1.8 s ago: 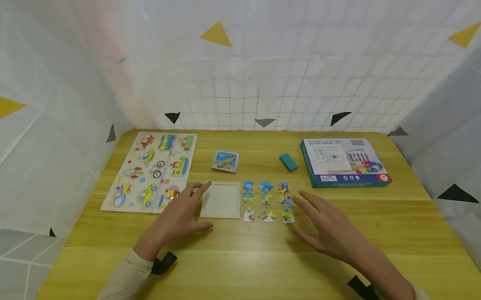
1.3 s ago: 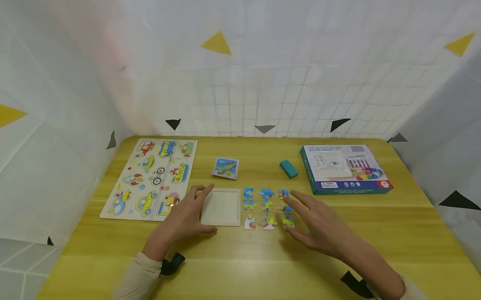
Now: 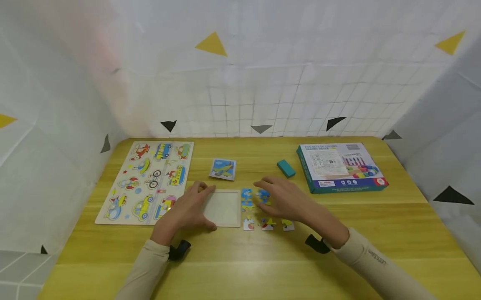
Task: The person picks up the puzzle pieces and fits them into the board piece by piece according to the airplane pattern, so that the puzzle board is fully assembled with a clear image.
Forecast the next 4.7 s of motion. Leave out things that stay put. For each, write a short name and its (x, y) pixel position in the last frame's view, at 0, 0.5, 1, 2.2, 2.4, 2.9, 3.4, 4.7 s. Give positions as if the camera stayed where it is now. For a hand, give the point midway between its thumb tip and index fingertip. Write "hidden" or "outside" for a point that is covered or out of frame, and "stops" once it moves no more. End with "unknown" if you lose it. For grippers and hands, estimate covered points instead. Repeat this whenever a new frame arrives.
blue corner jigsaw piece: (247, 193) (247, 193) (247, 192) (245, 188) (242, 188) (232, 191) (226, 195) (213, 197)
right hand: (260, 195) (251, 192) (252, 192) (248, 191) (245, 191) (235, 192) (229, 196) (217, 198)

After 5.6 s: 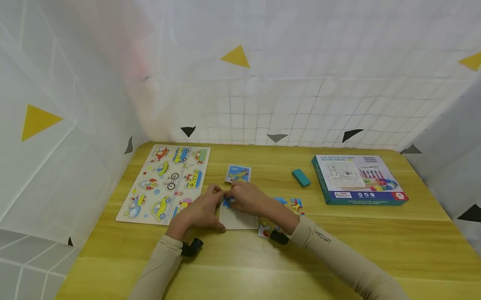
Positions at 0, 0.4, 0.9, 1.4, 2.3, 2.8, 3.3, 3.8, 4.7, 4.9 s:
blue edge jigsaw piece: (281, 201) (281, 201) (281, 201) (281, 201) (279, 201) (279, 201) (277, 199) (276, 198) (268, 195) (266, 196)
right hand: (231, 202) (240, 200) (260, 203) (273, 201) (284, 201) (282, 201) (280, 201) (279, 200) (271, 198) (268, 198)

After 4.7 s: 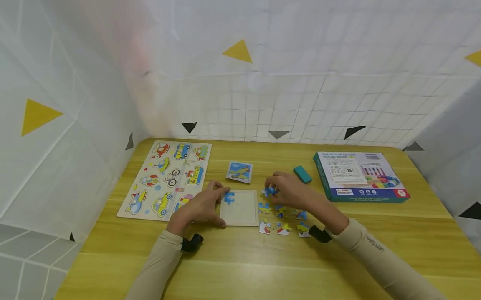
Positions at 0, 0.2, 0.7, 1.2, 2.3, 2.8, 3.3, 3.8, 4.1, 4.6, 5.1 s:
blue edge jigsaw piece: (270, 192) (267, 192) (259, 192) (253, 192) (243, 195) stops
right hand: (272, 195) (269, 195) (261, 194) (257, 195) (246, 198) (244, 198) (243, 198) (243, 198) (243, 198) (243, 195) (260, 194)

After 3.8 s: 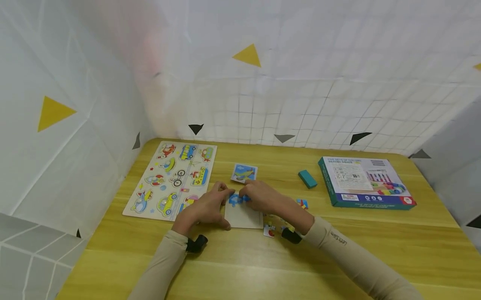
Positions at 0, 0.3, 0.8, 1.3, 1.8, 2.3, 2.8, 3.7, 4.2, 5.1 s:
right hand: (247, 201) (247, 201) (248, 197) (265, 197) (278, 195) (291, 197) (300, 200) (304, 206) stops

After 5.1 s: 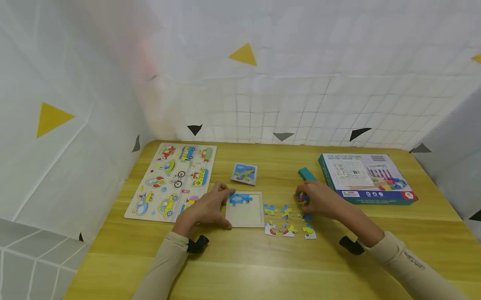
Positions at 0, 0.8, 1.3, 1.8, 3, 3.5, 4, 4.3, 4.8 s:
blue, red and yellow corner jigsaw piece: (304, 198) (296, 193) (288, 193) (281, 193) (262, 195) (257, 196) stops
right hand: (303, 204) (296, 198) (288, 197) (280, 197) (264, 199) (259, 201) stops

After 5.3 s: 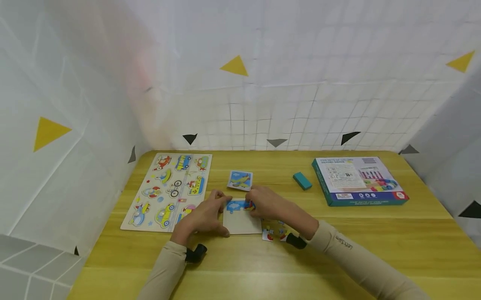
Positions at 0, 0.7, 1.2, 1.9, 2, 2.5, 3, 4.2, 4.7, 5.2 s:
blue and yellow edge jigsaw piece: (266, 216) (266, 216) (266, 216) (266, 216) (266, 216) (266, 216) (267, 215) (267, 212) (266, 209) (259, 207)
right hand: (254, 210) (253, 209) (253, 210) (272, 195) (275, 197) (282, 206) (273, 215) (271, 217) (269, 213) (262, 212)

